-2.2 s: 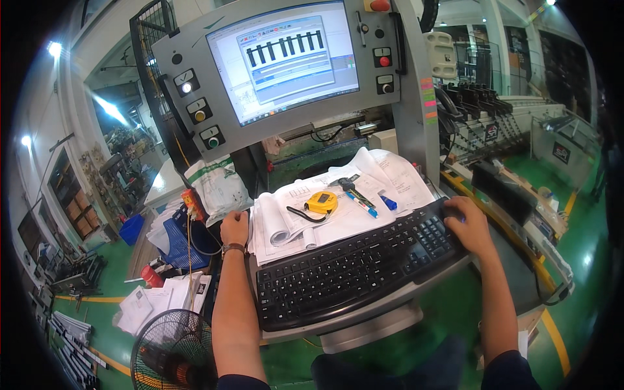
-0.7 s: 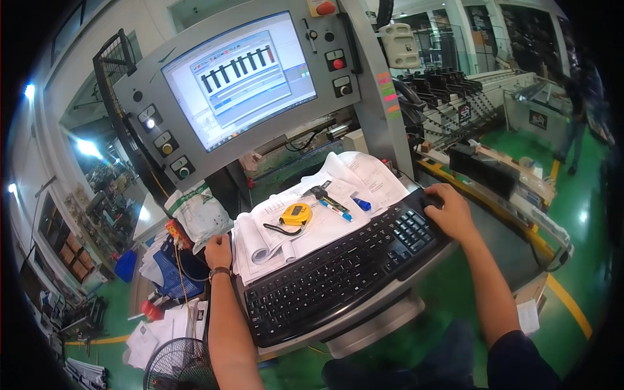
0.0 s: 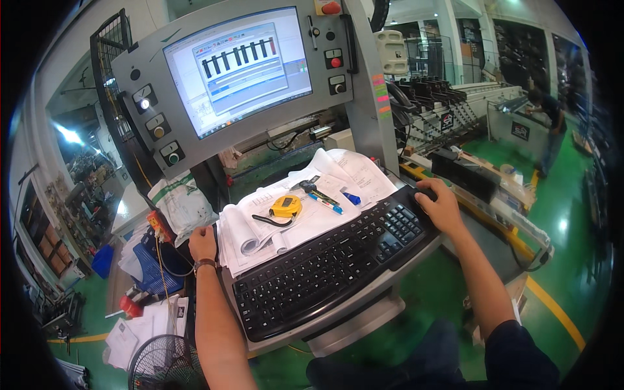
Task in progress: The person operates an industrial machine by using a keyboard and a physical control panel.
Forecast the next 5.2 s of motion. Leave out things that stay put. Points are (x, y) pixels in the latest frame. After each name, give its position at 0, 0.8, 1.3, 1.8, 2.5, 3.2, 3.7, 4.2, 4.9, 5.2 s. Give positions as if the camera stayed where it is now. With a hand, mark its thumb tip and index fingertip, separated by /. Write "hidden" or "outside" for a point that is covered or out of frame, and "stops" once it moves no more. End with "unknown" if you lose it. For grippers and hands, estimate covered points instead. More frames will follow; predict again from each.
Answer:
right hand: (419, 196)/(420, 185) (413, 227)/(408, 224) (416, 237)/(414, 235) (367, 252)/(368, 246) (415, 205)/(413, 185) stops

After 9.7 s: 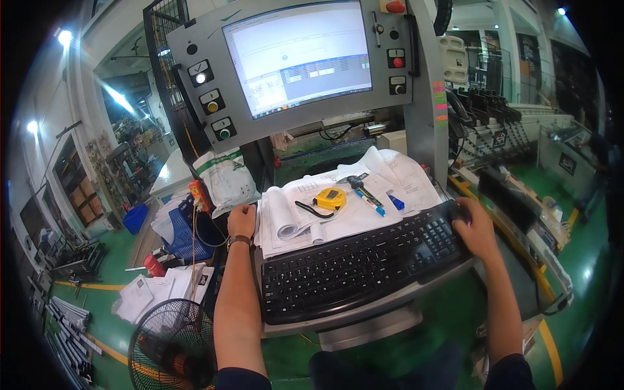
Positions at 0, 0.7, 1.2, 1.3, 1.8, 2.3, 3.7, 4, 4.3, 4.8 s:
left hand: (253, 206)/(249, 209) (247, 198)/(243, 197) (216, 120)/(193, 123) (219, 115)/(205, 121) (224, 129)/(203, 124) stops

